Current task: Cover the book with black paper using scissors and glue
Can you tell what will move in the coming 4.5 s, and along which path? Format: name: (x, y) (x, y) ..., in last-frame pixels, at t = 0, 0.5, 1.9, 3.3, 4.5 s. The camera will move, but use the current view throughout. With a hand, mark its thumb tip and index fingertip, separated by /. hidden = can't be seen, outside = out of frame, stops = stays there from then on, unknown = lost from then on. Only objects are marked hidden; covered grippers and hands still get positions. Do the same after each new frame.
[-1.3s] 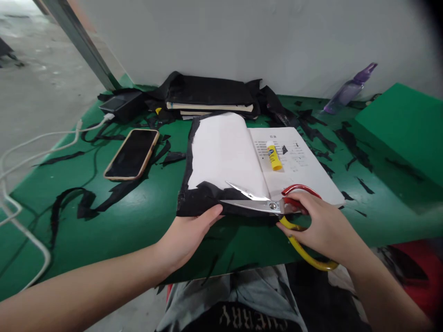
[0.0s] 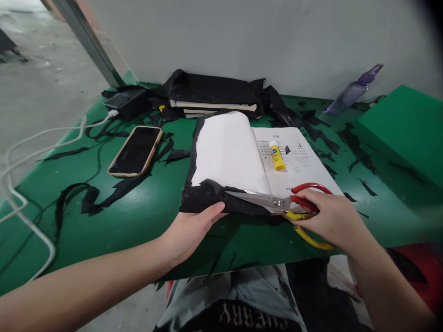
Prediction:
red and yellow handled scissors: (284, 205) (283, 201) (295, 211) (268, 196) (270, 195)
left hand: (224, 200)/(223, 181) (224, 200)/(223, 180) (223, 199)/(224, 181) (223, 200)/(221, 179) (214, 196)/(219, 179)
right hand: (290, 215)/(295, 201) (282, 231)/(291, 199) (294, 233)/(301, 205) (269, 216)/(278, 192) (272, 222)/(281, 196)

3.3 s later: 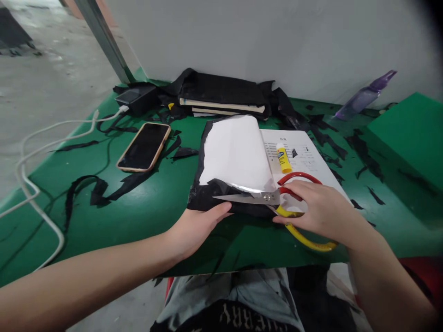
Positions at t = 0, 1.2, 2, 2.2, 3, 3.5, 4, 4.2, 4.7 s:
red and yellow handled scissors: (274, 198) (277, 197) (272, 199) (272, 199) (272, 197) (279, 186) (271, 165) (268, 157) (267, 187)
open book with black paper cover: (265, 169) (264, 169) (265, 169) (265, 169) (265, 168) (265, 167) (263, 169) (263, 167) (257, 162)
left hand: (231, 200)/(228, 179) (221, 195)/(226, 178) (225, 197)/(227, 188) (226, 197)/(227, 188) (225, 197)/(226, 191) (225, 196)/(224, 187) (208, 192)/(211, 180) stops
right hand: (275, 219)/(284, 195) (277, 225)/(288, 200) (271, 224)/(285, 196) (273, 221)/(287, 199) (272, 219)/(290, 201) (275, 208)/(289, 194) unknown

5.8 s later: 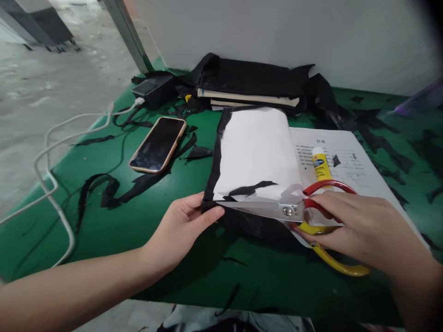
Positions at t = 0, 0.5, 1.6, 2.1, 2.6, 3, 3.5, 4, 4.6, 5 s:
red and yellow handled scissors: (296, 212) (302, 204) (309, 183) (313, 190) (314, 196) (318, 205) (320, 213) (315, 212) stops
open book with black paper cover: (296, 179) (296, 178) (308, 186) (316, 189) (313, 190) (312, 186) stops
left hand: (223, 208)/(228, 196) (223, 207)/(228, 194) (233, 220)/(233, 198) (234, 232)/(238, 210) (256, 234)/(254, 223) (254, 227)/(251, 205) (252, 225)/(251, 210) (254, 223)/(247, 202) (252, 222)/(234, 185) (253, 223)/(244, 194)
right hand: (301, 229)/(318, 212) (302, 221)/(324, 208) (302, 204)/(322, 185) (316, 206)/(323, 186) (321, 215)/(321, 191) (330, 220)/(327, 196) (338, 223)/(328, 200) (333, 217)/(333, 203) (335, 213)/(337, 209) (333, 214)/(329, 206)

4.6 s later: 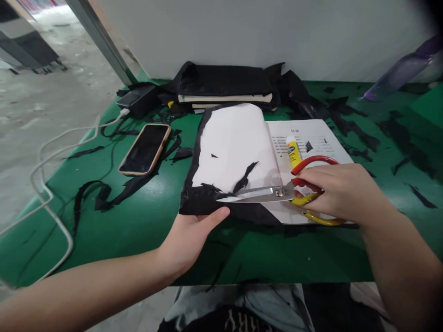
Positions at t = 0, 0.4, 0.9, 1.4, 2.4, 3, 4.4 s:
red and yellow handled scissors: (286, 193) (286, 192) (290, 203) (288, 214) (269, 231) (269, 232) (330, 218)
open book with black paper cover: (272, 167) (272, 167) (272, 168) (267, 170) (264, 172) (264, 171) (276, 171)
left hand: (226, 205)/(213, 177) (227, 205)/(221, 183) (225, 208)/(216, 178) (203, 206)/(211, 192) (207, 209)/(214, 206) (207, 208)/(214, 205) (245, 214)/(241, 198)
right hand: (302, 190)/(305, 188) (301, 192)/(299, 186) (291, 223)/(307, 203) (286, 236)/(305, 215) (261, 253)/(290, 244) (262, 253)/(296, 255) (318, 238)/(339, 213)

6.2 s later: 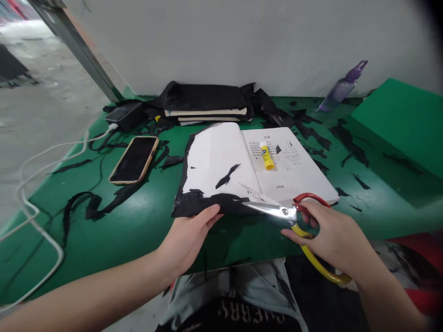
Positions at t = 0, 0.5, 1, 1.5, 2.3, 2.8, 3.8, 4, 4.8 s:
red and yellow handled scissors: (291, 214) (285, 212) (280, 210) (281, 210) (279, 204) (270, 196) (273, 190) stops
left hand: (218, 204)/(218, 190) (217, 202)/(212, 184) (217, 201)/(209, 182) (216, 202)/(208, 181) (215, 201)/(207, 181) (216, 199)/(209, 180) (214, 201)/(200, 179) stops
right hand: (285, 231)/(298, 212) (281, 226)/(292, 209) (276, 226)/(290, 211) (278, 224)/(291, 211) (275, 222)/(287, 205) (269, 213)/(278, 190) (276, 198)/(284, 189) (273, 197)/(286, 190) (277, 197)/(279, 179)

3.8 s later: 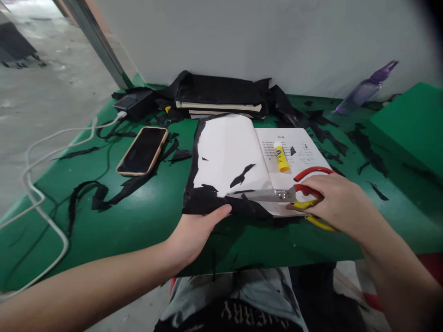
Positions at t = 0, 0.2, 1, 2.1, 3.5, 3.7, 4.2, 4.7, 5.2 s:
red and yellow handled scissors: (289, 195) (290, 194) (291, 193) (291, 184) (289, 185) (288, 183) (287, 184) (288, 184) (296, 175)
left hand: (228, 202)/(212, 177) (229, 202)/(213, 177) (228, 203)/(212, 178) (230, 206)/(220, 185) (229, 203)/(218, 178) stops
right hand: (292, 203)/(301, 194) (289, 202)/(304, 196) (293, 202)/(297, 184) (302, 181)/(300, 175) (300, 180)/(295, 173) (300, 178)/(293, 174) (297, 177)/(296, 174) (300, 177)/(301, 178) (299, 178)/(302, 176)

